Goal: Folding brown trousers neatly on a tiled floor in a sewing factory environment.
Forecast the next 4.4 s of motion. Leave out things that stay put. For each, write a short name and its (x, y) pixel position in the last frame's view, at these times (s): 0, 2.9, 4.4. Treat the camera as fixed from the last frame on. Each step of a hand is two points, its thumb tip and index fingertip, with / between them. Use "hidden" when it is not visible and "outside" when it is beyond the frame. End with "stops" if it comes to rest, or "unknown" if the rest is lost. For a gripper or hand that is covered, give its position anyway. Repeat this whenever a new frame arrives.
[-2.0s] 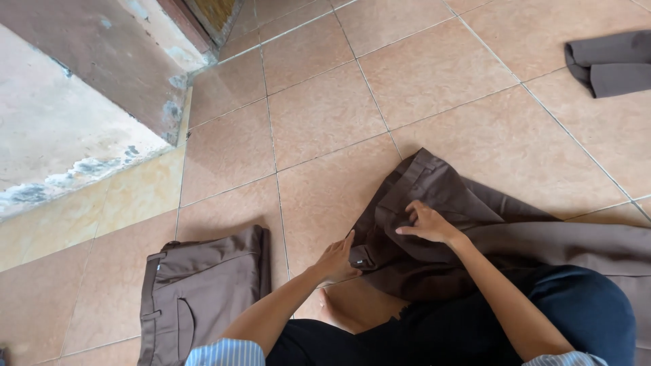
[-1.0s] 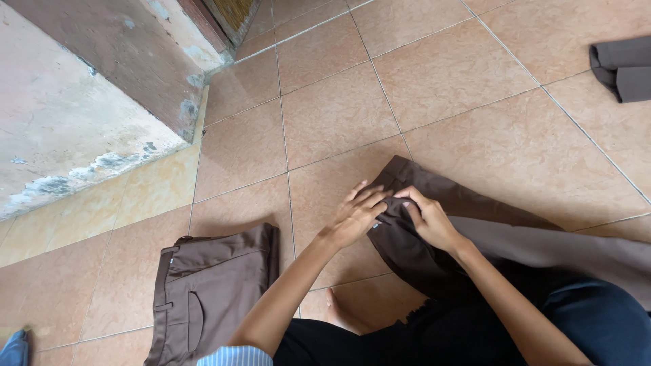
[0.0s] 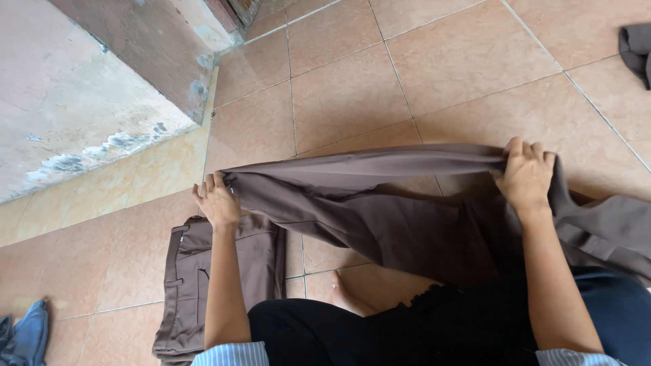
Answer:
brown trousers: (437, 208) (470, 142) (445, 173)
left hand: (228, 195)/(221, 177) (255, 238)/(257, 233) (458, 236)/(441, 215)
right hand: (501, 167)/(510, 156) outside (464, 194)/(471, 188)

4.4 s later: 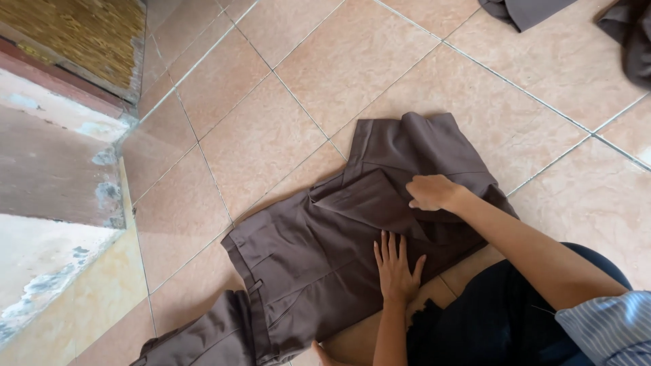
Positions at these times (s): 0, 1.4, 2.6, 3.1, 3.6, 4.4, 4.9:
brown trousers: (371, 224) (370, 225) (447, 190) stops
left hand: (424, 255)/(401, 236) (414, 257)/(413, 273) (429, 258)/(409, 232) (419, 259)/(395, 233) (284, 268)/(265, 276) (290, 208)/(256, 213) (469, 234)/(434, 200)
right hand: (414, 204)/(419, 195) (362, 265)/(356, 246) (588, 172)/(605, 150) (563, 157)/(575, 133) unknown

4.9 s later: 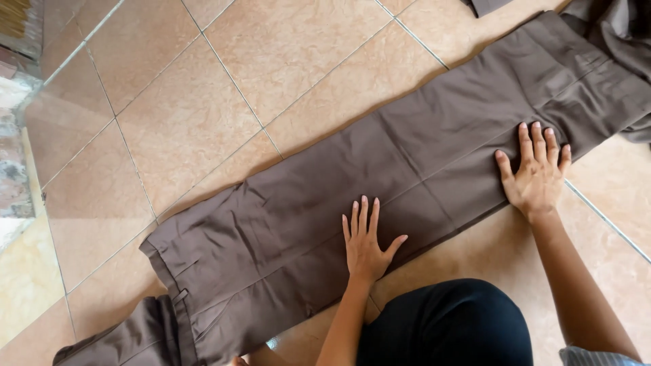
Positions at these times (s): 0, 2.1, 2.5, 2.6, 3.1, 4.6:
brown trousers: (407, 183) hidden (402, 184) (379, 191) (334, 219) (327, 229)
left hand: (405, 238)/(374, 202) (408, 228)/(383, 195) (408, 234)/(382, 200) (404, 232)/(377, 201) (333, 199)/(342, 203) (256, 194)/(293, 170)

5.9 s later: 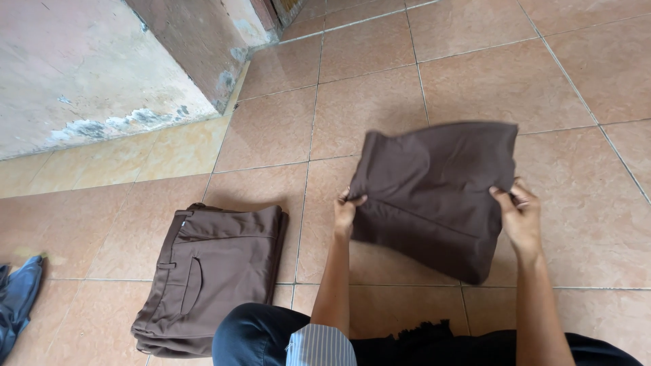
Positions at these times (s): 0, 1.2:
brown trousers: (432, 198) (408, 224)
left hand: (365, 198)/(357, 186) (343, 250)/(329, 273)
right hand: (494, 194)/(490, 185) (464, 229)/(483, 224)

